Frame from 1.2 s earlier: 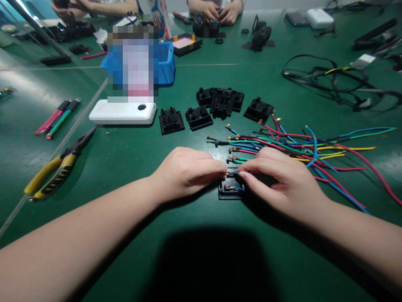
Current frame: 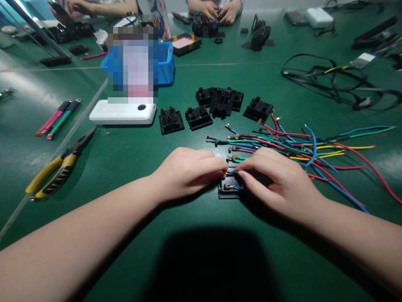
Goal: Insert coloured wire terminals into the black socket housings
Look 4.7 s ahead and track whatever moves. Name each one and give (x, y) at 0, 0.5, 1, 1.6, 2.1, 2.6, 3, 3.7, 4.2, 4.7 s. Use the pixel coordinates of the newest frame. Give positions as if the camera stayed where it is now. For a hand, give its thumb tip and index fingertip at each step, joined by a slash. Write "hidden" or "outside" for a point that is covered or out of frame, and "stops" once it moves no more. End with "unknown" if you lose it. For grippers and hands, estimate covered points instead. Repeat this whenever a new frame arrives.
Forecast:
black socket housing with wires: (232, 185) (232, 184) (232, 184) (233, 185) (232, 185) (232, 185) (232, 185) (231, 186) (227, 178) (226, 167)
left hand: (222, 175)/(222, 175) (222, 176)/(223, 174) (223, 175)/(223, 175) (223, 178)/(224, 175) (222, 178)/(223, 176) (224, 177)/(223, 176) (224, 177)/(219, 174) (224, 179)/(223, 173) (221, 171)/(220, 169) (220, 170)/(225, 152)
right hand: (243, 175)/(237, 177) (243, 174)/(239, 179) (243, 175)/(238, 178) (246, 179)/(233, 176) (246, 181)/(231, 178) (245, 182)/(230, 176) (245, 183)/(227, 178) (242, 188)/(227, 178) (239, 186)/(232, 164) (243, 178)/(234, 169)

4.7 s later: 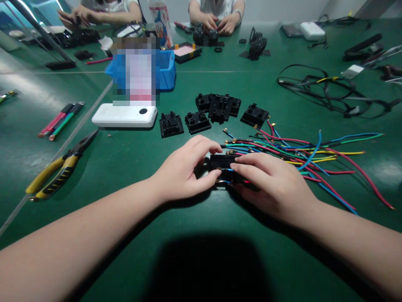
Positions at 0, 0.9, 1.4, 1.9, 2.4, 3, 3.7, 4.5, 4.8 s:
blue wire with brass terminal: (306, 164) (299, 164) (298, 168) (308, 172) (314, 164) (308, 165) (306, 168) stops
left hand: (217, 172)/(222, 156) (221, 177)/(222, 169) (219, 173)/(219, 166) (222, 174)/(222, 165) (221, 176)/(222, 167) (224, 176)/(223, 168) (222, 172)/(224, 168) (222, 182)/(231, 156) (221, 183)/(231, 156)

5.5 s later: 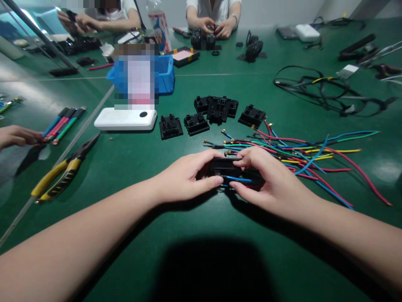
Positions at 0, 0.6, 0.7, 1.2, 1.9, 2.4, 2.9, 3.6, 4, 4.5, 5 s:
left hand: (224, 183)/(227, 164) (225, 182)/(229, 165) (225, 180)/(228, 165) (222, 188)/(227, 160) (224, 187)/(226, 161) (224, 178)/(226, 161) (222, 174)/(226, 160) (223, 175)/(226, 160) (223, 175)/(227, 161) (223, 172)/(226, 162) (222, 166)/(222, 161)
right hand: (236, 184)/(241, 175) (236, 186)/(236, 176) (235, 186)/(235, 174) (233, 185)/(234, 170) (233, 185)/(232, 168) (232, 185)/(232, 167) (232, 184)/(231, 166) (234, 180)/(232, 167) (234, 181)/(233, 169) (233, 182)/(230, 165) (235, 182)/(230, 165)

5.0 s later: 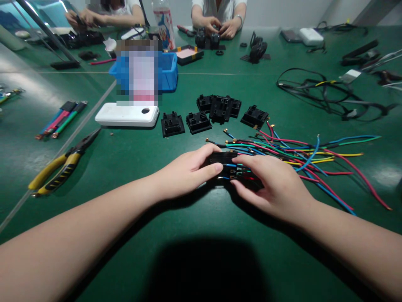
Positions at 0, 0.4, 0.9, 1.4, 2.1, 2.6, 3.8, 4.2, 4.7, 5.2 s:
black socket housing with wires: (224, 168) (224, 168) (225, 169) (223, 168) (214, 154) (295, 99) (281, 110) stops
blue wire with brass terminal: (301, 168) (302, 167) (303, 167) (306, 169) (304, 150) (358, 127) (335, 126) stops
short red wire with brass terminal: hidden hidden hidden hidden hidden (301, 122) (301, 122) (301, 122) (284, 127) (355, 92)
left hand: (224, 165)/(224, 160) (224, 179)/(225, 161) (226, 169)/(227, 161) (222, 165)/(224, 159) (205, 145)/(210, 149) (207, 138)/(211, 136) (210, 143)/(216, 141) (211, 143)/(217, 145) (229, 143)/(231, 141) (195, 132)/(194, 104)
right hand: (237, 181)/(232, 164) (236, 183)/(232, 165) (237, 180)/(232, 166) (237, 176)/(237, 158) (257, 167)/(263, 171) (334, 119)/(332, 125) (268, 163)/(267, 139) (280, 144)/(284, 150) (267, 134)/(268, 138) (294, 117)/(284, 121)

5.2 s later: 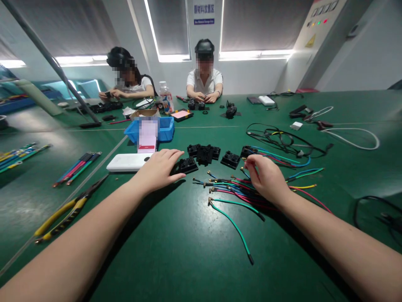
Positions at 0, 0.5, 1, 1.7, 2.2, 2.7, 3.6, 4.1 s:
black socket housing: (166, 169) (166, 169) (164, 177) (199, 208) (212, 205) (211, 202) (207, 201) (206, 201)
green wire with black sleeve: (237, 226) (225, 216) (238, 183) hidden hidden hidden hidden hidden
green wire with black sleeve: (239, 204) (239, 204) (239, 181) hidden hidden hidden hidden hidden
short red wire with brass terminal: (247, 164) (204, 250) (227, 201) (193, 216) (215, 206) (211, 197) (201, 202) (199, 197)
left hand: (185, 176)/(184, 155) (169, 178)/(170, 158) (155, 184)/(171, 169) (194, 215)/(195, 200) (212, 211)/(205, 197) (213, 207)/(210, 193) (207, 205)/(208, 204) (210, 207)/(210, 204)
right hand: (249, 164)/(246, 166) (229, 237)/(231, 246) (243, 195)/(240, 194) (219, 211)/(221, 214) (225, 200)/(223, 204) (226, 203)/(220, 203) (223, 206)/(219, 203) (224, 208)/(219, 207)

